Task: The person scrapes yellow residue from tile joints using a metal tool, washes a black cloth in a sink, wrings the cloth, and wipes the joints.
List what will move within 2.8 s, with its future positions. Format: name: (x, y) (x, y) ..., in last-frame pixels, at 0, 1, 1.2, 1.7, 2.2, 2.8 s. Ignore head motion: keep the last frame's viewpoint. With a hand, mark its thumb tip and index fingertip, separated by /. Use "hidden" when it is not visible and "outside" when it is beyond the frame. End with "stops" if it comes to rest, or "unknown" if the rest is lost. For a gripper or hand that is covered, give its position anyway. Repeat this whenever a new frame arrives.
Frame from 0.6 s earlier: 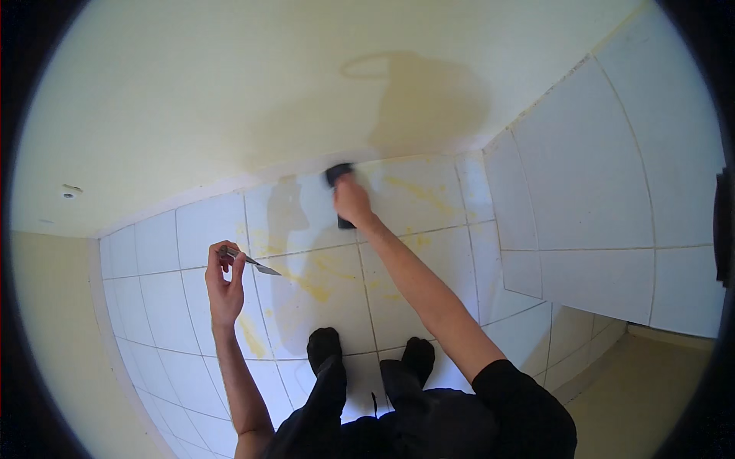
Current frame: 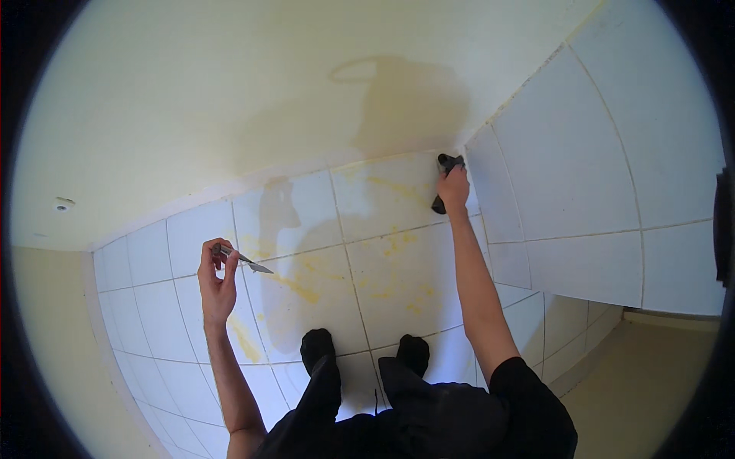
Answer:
black cloth: (447, 181) (394, 202) (334, 219) (437, 182) (313, 226) (369, 189)
metal scraper tool: (243, 259) (232, 269) (235, 267) (221, 277) (221, 280) (215, 285)
left hand: (234, 253)/(228, 246) (223, 260)/(218, 254) (222, 260)/(219, 255) (207, 272)/(203, 266) (207, 275)/(204, 269) (204, 279)/(199, 273)
right hand: (440, 173)/(450, 166) (399, 212)/(399, 193) (340, 221)/(337, 205) (432, 173)/(440, 165) (314, 215)/(307, 205) (372, 175)/(369, 160)

